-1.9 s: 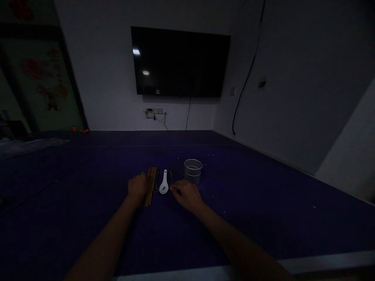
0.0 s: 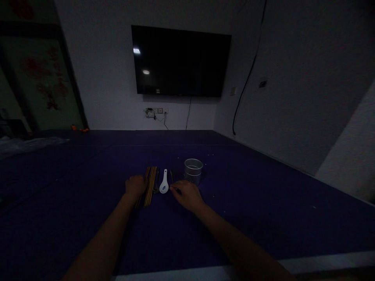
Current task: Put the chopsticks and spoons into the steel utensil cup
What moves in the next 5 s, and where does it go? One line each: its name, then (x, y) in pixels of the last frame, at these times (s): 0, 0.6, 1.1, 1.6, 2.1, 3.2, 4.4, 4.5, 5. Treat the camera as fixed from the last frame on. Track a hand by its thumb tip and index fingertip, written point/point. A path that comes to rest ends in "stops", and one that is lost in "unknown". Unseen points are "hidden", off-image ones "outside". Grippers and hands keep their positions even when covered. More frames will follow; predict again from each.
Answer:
pair of wooden chopsticks: (144, 187) (143, 187) (141, 186) (140, 186) (142, 173) (185, 179) (210, 159) (209, 160) (206, 162)
left hand: (147, 179)/(142, 182) (146, 181)/(143, 183) (146, 180)/(142, 183) (143, 181)/(140, 183) (143, 169)/(142, 173) (186, 183)/(186, 191) (177, 178)/(175, 186) stops
right hand: (172, 189)/(169, 191) (172, 189)/(170, 191) (172, 189)/(169, 191) (172, 189)/(169, 190) (171, 188)/(169, 190) (188, 168)/(184, 172) (208, 159)/(205, 164) (207, 160)/(205, 165) (204, 161)/(203, 167)

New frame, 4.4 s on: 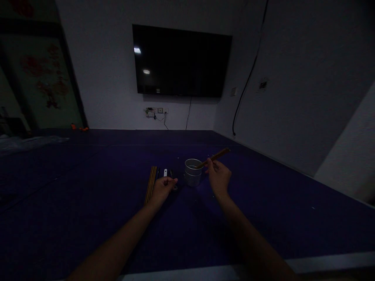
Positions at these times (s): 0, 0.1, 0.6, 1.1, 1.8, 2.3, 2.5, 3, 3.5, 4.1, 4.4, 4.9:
left hand: (177, 178)/(175, 185) (177, 178)/(175, 185) (177, 178)/(173, 185) (164, 171)/(163, 174) (147, 170)/(148, 171) (147, 170)/(148, 171) (147, 170)/(148, 171) (148, 173)/(149, 175) (150, 178)/(150, 177) stops
right hand: (208, 159)/(205, 164) (208, 160)/(205, 165) (204, 161)/(203, 167) (204, 161)/(203, 166) (201, 164)/(203, 160) (202, 164)/(203, 158) (199, 166)/(200, 158) (198, 167)/(203, 158) (174, 188)/(169, 184) (173, 197)/(169, 190) stops

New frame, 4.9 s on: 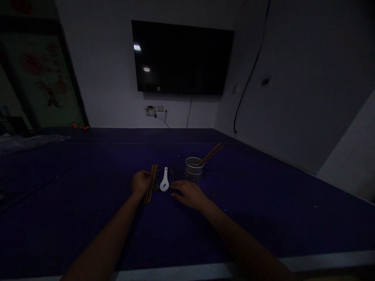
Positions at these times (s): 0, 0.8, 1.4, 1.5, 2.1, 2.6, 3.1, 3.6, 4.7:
left hand: (150, 177)/(151, 175) (149, 177)/(151, 175) (150, 177)/(152, 174) (150, 177)/(152, 174) (151, 176)/(152, 174) (149, 176)/(152, 174) (150, 176)/(152, 174) (153, 177)/(152, 174) (150, 178)/(145, 181)

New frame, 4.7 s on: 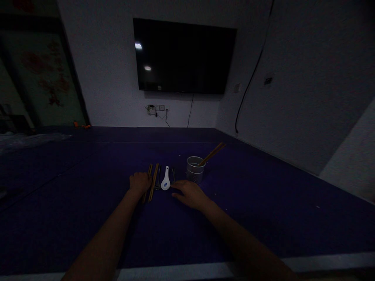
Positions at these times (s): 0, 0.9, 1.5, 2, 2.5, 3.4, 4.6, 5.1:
pair of wooden chopsticks: (147, 183) (146, 183) (145, 183) (145, 183) (144, 183) (192, 175) (208, 160) (222, 157)
left hand: (151, 177)/(146, 180) (148, 179)/(146, 181) (147, 179)/(144, 180) (147, 179)/(144, 181) (146, 179)/(145, 180) (182, 180)/(180, 181) (180, 183)/(182, 171) (178, 183)/(180, 176)
right hand: (173, 195)/(168, 188) (173, 196)/(168, 188) (173, 195)/(168, 188) (173, 196)/(168, 189) (173, 196)/(168, 188) (189, 167)/(182, 171) (201, 163)/(196, 164) (216, 158)/(211, 157)

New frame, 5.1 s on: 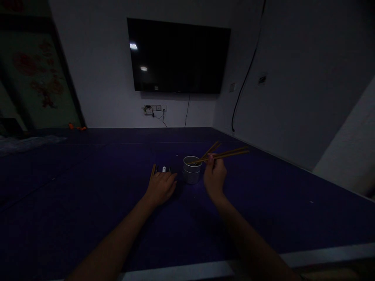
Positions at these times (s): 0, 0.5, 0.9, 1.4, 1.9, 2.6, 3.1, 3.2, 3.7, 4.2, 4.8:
pair of wooden chopsticks: (204, 156) (204, 156) (204, 156) (204, 156) (203, 157) (201, 156) stops
pair of wooden chopsticks: (218, 156) (213, 155) (209, 157) (206, 156) (207, 158) (205, 157) (205, 157) (205, 157) (202, 154) stops
left hand: (175, 183)/(177, 176) (176, 184)/(174, 184) (177, 185)/(175, 185) (177, 185)/(175, 186) (178, 185)/(175, 186) (178, 186)/(175, 187) stops
right hand: (212, 157)/(207, 156) (208, 157)/(204, 158) (203, 159)/(200, 162) (200, 160)/(198, 164) (200, 160)/(199, 165) (203, 160)/(198, 164) (201, 159)/(197, 164) (201, 157)/(197, 162) (198, 143)/(196, 142) (195, 143)/(194, 138) (196, 146)/(196, 137)

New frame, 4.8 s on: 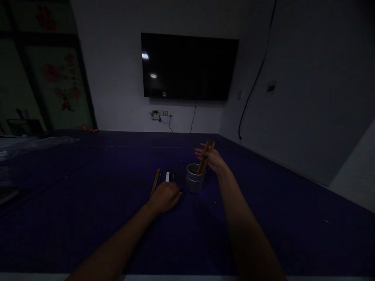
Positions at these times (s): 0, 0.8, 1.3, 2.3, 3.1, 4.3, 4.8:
right hand: (200, 153)/(200, 144) (203, 145)/(199, 142) (198, 154)/(198, 143) (198, 155)/(201, 146) (199, 153)/(198, 152) (198, 154)/(197, 150) (198, 157)/(198, 151)

